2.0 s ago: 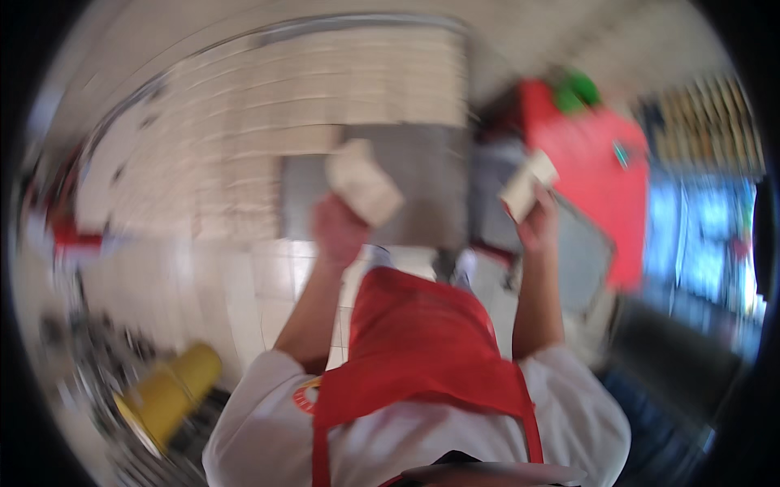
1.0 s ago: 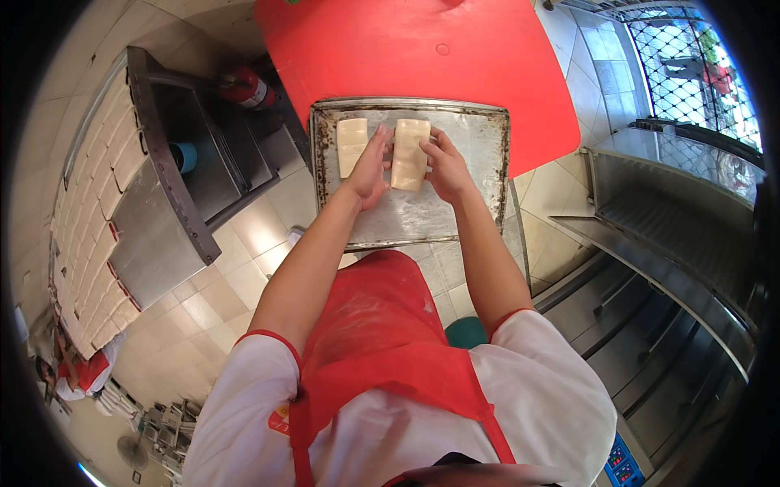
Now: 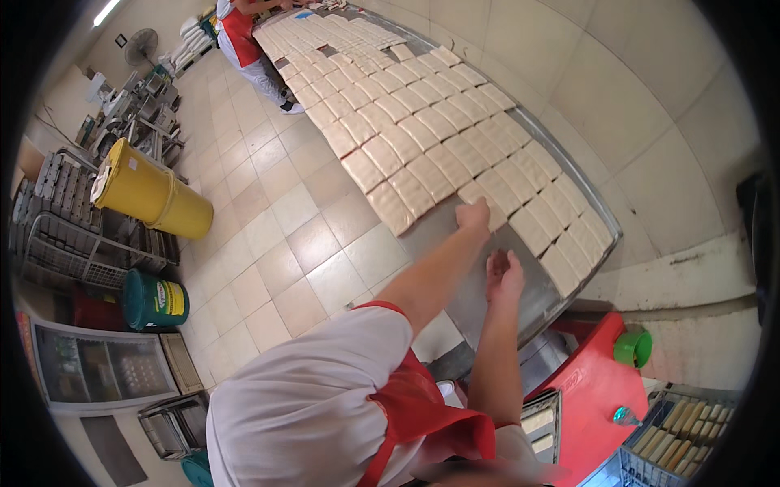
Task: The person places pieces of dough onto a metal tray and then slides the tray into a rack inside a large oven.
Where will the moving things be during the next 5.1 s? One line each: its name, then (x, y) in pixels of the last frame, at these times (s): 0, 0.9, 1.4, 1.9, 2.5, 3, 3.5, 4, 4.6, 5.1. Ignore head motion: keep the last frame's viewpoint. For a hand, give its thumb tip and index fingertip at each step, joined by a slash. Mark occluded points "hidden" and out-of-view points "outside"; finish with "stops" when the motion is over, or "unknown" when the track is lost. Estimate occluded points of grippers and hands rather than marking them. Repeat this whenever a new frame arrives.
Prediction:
rectangular filled dough piece: (483, 205) (496, 232) (497, 233) (493, 227) (479, 288) (490, 335) (529, 474) (537, 470) stops
rectangular filled dough piece: (391, 208) (391, 208) (396, 209) (398, 213) (408, 239) (455, 308) (497, 448) (498, 437) (507, 432) (507, 432)
left hand: (479, 201)/(475, 208) (352, 216)/(350, 213) (383, 196)/(383, 200) (390, 204)/(389, 199) (389, 221)/(413, 228) (436, 286)/(457, 291) (500, 435)/(502, 426) (508, 431)/(502, 421) (531, 444)/(538, 430) (530, 469)/(539, 457)
right hand: (511, 256)/(507, 251) (512, 249)/(510, 252) (512, 236)/(520, 240) (497, 228)/(510, 228) (483, 291)/(501, 295) (496, 339)/(515, 331) (533, 474)/(545, 466) (502, 452)/(510, 444) (523, 451)/(534, 448) (531, 474)/(539, 470)

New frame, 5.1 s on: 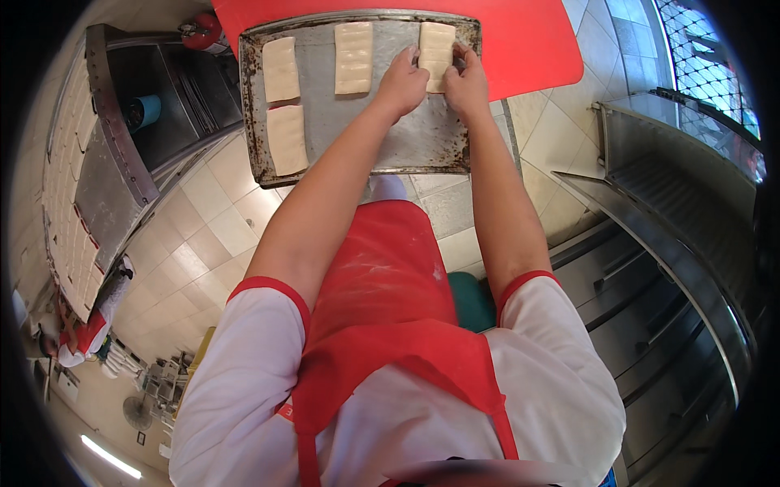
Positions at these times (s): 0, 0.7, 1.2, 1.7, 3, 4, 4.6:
rectangular filled dough piece: (280, 68) (280, 68) (280, 68) (280, 68) (280, 68) (273, 72) (316, 49)
rectangular filled dough piece: (353, 58) (353, 58) (353, 58) (353, 58) (353, 58) (345, 60) (417, 55)
rectangular filled dough piece: (436, 55) (431, 51) (431, 51) (431, 51) (431, 51) (426, 58) (507, 76)
rectangular filled dough piece: (288, 139) (288, 139) (288, 139) (288, 139) (288, 139) (283, 142) (313, 141)
rectangular filled dough piece: (93, 250) (93, 250) (90, 243) (102, 235) (364, 127) (350, 131) (404, 142)
rectangular filled dough piece: (101, 274) (101, 274) (101, 274) (101, 274) (212, 200) (423, 129) (490, 154)
metal baking tray with burnt edges: (360, 97) (360, 97) (360, 97) (360, 97) (360, 97) (355, 96) (420, 105)
left hand: (421, 70)/(413, 47) (121, 273)/(121, 263) (86, 242)/(91, 238) (112, 276)/(113, 270) (171, 218)/(197, 173) (256, 142)/(240, 137) (258, 134)/(265, 116)
right hand: (452, 67)/(456, 49) (157, 181)/(146, 166) (90, 232)/(88, 221) (93, 230)/(97, 220) (364, 125)/(369, 105) (461, 144)/(471, 132) (531, 155)/(518, 152)

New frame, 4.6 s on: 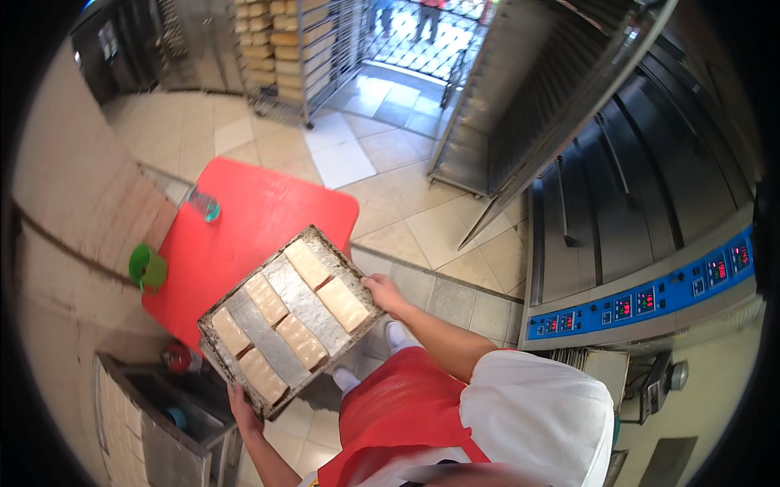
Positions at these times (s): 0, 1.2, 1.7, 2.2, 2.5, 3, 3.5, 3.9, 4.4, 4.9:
rectangular filled dough piece: (229, 331) outside outside hidden hidden hidden hidden hidden hidden hidden
rectangular filled dough piece: (266, 298) (563, 6) (558, 3) hidden hidden hidden hidden hidden hidden hidden
rectangular filled dough piece: (307, 263) (591, 25) (582, 19) hidden hidden hidden hidden hidden hidden hidden
rectangular filled dough piece: (262, 375) (531, 11) outside outside hidden hidden hidden hidden hidden hidden
rectangular filled dough piece: (301, 342) (572, 30) (566, 14) (549, 6) hidden hidden hidden hidden hidden hidden
rectangular filled dough piece: (342, 304) (602, 46) (596, 32) (578, 22) hidden hidden hidden hidden hidden hidden
metal baking tray with burnt edges: (290, 319) (562, 15) (561, 8) outside outside hidden hidden hidden hidden hidden
tall steel rack cabinet with door: (542, 97) (542, 97) (542, 97) (542, 97) (542, 97) (540, 90) (537, 85) (549, 81) (542, 73) (537, 79)
left hand: (233, 386)/(234, 378) outside outside (417, 73)/(428, 82) (435, 104)/(437, 115) (498, 142)/(496, 144) (489, 149)/(487, 148) (469, 112)/(467, 113) (460, 79)/(462, 78) (475, 86)/(462, 70)
right hand: (361, 279)/(362, 284) (593, 57)/(588, 48) (587, 28)/(581, 22) (573, 26)/(563, 23) (509, 175)/(508, 179) (527, 204)/(537, 200) (504, 161)/(514, 154) (472, 119)/(473, 114) (462, 94)/(460, 87) (582, 119)/(578, 123)

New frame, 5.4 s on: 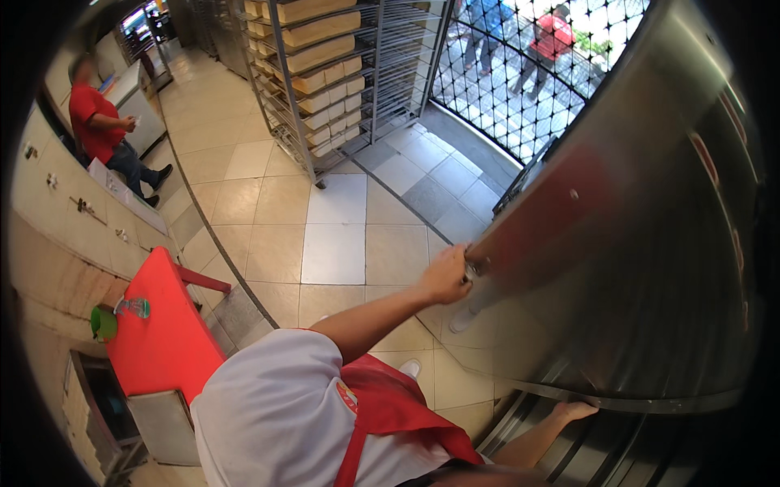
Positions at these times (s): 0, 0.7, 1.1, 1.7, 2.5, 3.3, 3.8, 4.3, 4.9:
tall steel rack cabinet with door: (622, 262) (568, 214) (532, 260) (511, 326) (462, 375) (406, 271) (348, 298) (354, 362) (303, 452)
left hand: (467, 279)/(466, 243) (389, 196)/(396, 182) (330, 275)/(331, 254) (320, 415)/(304, 402) outside (374, 476)/(328, 483) (340, 458)/(305, 456) (280, 470)/(252, 463) (222, 463)/(205, 452)
right hand: (597, 402)/(597, 388) (529, 421)/(539, 400) (528, 449)/(535, 419) (557, 419)/(552, 403) (568, 399)/(556, 384) (511, 311)/(489, 305) (488, 275)/(468, 272) (496, 384)/(481, 377) outside

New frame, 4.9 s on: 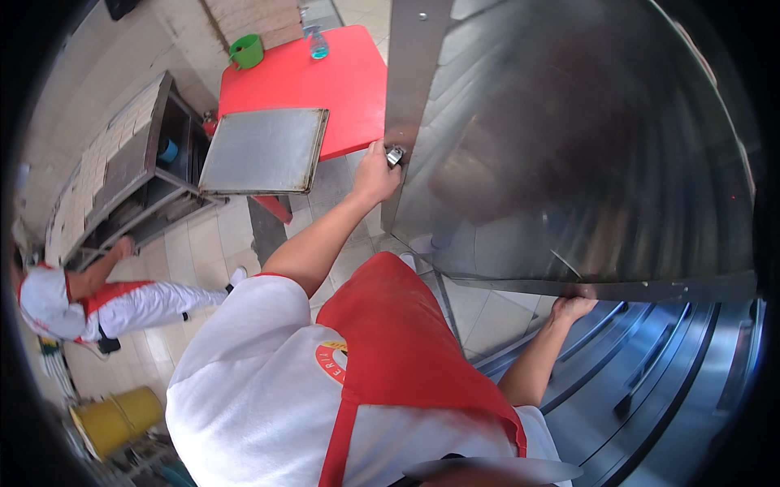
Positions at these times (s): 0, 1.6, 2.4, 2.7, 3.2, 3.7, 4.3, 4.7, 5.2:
tall steel rack cabinet with door: (567, 152) (374, 324) (336, 323) (307, 336) (275, 336) (265, 354) (335, 394) (370, 402) (403, 398)
left hand: (398, 168)/(389, 144) (225, 225)/(226, 210) (185, 341)/(179, 317) (168, 298)/(163, 273) (180, 226)/(185, 210) (173, 221)/(180, 205) (159, 277)/(155, 249) (179, 272)/(173, 241) (180, 286)/(183, 259)
right hand: (592, 290)/(590, 281) (383, 482)/(397, 465) outside/(404, 474) (338, 486)/(345, 472) (232, 466)/(249, 458) (216, 461)/(232, 454) outside/(283, 482) outside/(288, 482) outside

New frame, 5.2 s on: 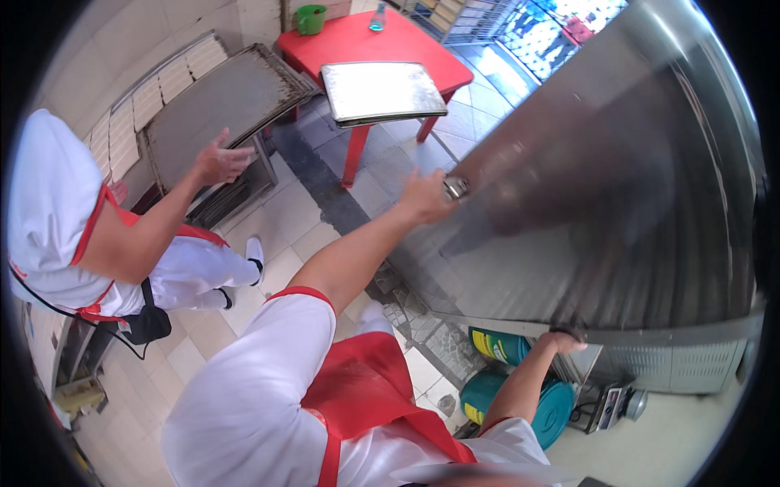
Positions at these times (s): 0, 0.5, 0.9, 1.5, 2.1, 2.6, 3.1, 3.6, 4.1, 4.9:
plain metal baking tray: (383, 91) (383, 91) (392, 81) (413, 58) (421, 57) (427, 56) stops
tall steel rack cabinet with door: (597, 213) (594, 221) (582, 251) (582, 251) (582, 251) (582, 251) (638, 269) (642, 276) (643, 286) (553, 216)
left hand: (455, 201)/(441, 178) (470, 244)/(464, 212) (430, 125)/(447, 108) (447, 108)/(456, 86) (661, 141)/(666, 145) (661, 200)/(656, 218) (653, 190)/(649, 214) (661, 197)/(654, 220) (659, 202)/(651, 226) (644, 193)/(641, 211)
right hand: (591, 342)/(585, 328) (590, 347)/(582, 344) (580, 336)/(572, 333) (572, 336)/(565, 336) (598, 275)/(592, 292) (592, 88)/(594, 99) (586, 92)/(573, 91) (586, 101)/(567, 97) (586, 106)/(566, 100) (568, 83)/(557, 90)

